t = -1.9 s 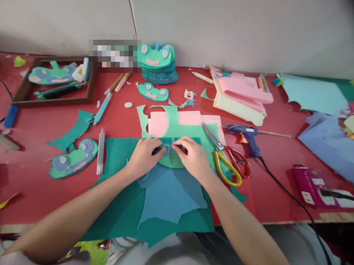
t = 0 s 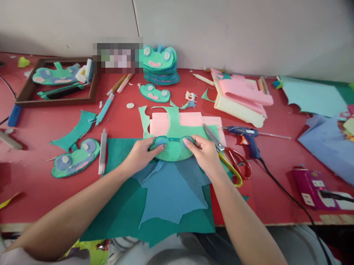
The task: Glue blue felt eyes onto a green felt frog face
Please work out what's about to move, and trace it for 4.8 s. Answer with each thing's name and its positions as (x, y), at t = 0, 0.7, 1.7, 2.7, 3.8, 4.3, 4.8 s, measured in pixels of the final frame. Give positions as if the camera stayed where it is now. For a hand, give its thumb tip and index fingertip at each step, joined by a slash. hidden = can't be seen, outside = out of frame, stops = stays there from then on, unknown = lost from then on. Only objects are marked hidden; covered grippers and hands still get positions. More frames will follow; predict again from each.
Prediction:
left hand: (165, 145)/(160, 150) (164, 146)/(161, 150) (165, 145)/(161, 151) (162, 141)/(152, 150) (166, 147)/(160, 151) stops

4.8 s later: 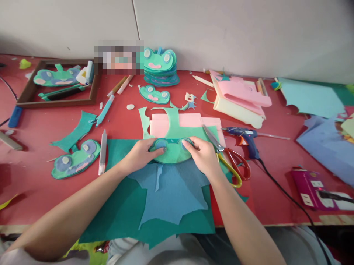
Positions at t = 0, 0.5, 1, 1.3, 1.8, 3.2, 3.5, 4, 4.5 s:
blue felt eye circle: (160, 145) (166, 142) (164, 150) stops
left hand: (165, 148)/(161, 151) (165, 145)/(157, 153) (160, 151)/(150, 157) (161, 151)/(152, 159) (160, 151)/(158, 150) (182, 174)/(185, 164) stops
right hand: (184, 142)/(187, 150) (190, 138)/(188, 139) (185, 145)/(184, 142) (184, 146)/(184, 142) (183, 147)/(185, 142) (186, 148)/(186, 145) (186, 156)/(184, 149) (188, 152)/(186, 150) (189, 149)/(186, 150)

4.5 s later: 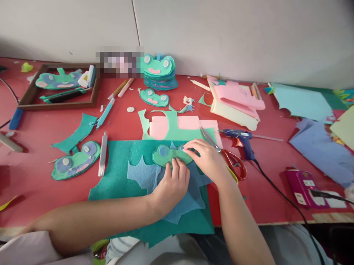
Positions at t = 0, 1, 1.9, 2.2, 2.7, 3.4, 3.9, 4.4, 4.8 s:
blue hot glue gun: (241, 138) (241, 138) (241, 138) (241, 138) (241, 138) (244, 134) (230, 137) (217, 141) (215, 142)
right hand: (188, 150)/(185, 151) (187, 149)/(185, 148) (187, 149)/(186, 148) (190, 147)/(190, 146) (245, 142)/(246, 144) (248, 141)/(251, 142) (221, 147)/(232, 146) (208, 151)/(222, 146) (212, 152)/(223, 145)

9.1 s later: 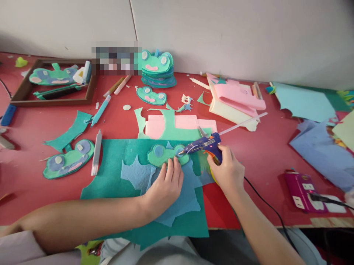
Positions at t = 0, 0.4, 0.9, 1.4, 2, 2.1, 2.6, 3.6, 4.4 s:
blue hot glue gun: (208, 144) (208, 144) (209, 144) (211, 143) (212, 143) (213, 143) (214, 143) (215, 142) (218, 139)
right hand: (211, 154)/(216, 148) (213, 154)/(217, 147) (214, 154)/(217, 147) (215, 153)/(218, 146) (218, 153)/(219, 146) (218, 153)/(220, 146) (219, 153)/(222, 146) (207, 152)/(223, 145) (209, 151)/(223, 149)

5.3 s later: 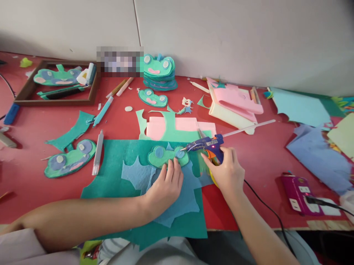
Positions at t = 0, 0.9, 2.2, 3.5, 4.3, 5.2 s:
blue felt eye circle: (179, 152) (179, 152) (179, 152) (180, 153) (181, 144) (180, 148)
blue hot glue gun: (210, 145) (248, 134) (242, 139) stops
left hand: (176, 179)/(180, 166) (176, 179)/(180, 166) (177, 179)/(180, 165) (176, 180)/(180, 166) (176, 136)/(174, 147) (177, 142)/(177, 145)
right hand: (205, 155)/(219, 148) (236, 142)/(250, 144) (226, 144)/(226, 145) (186, 153)/(184, 154) (193, 149)/(183, 146) (187, 146)/(187, 148)

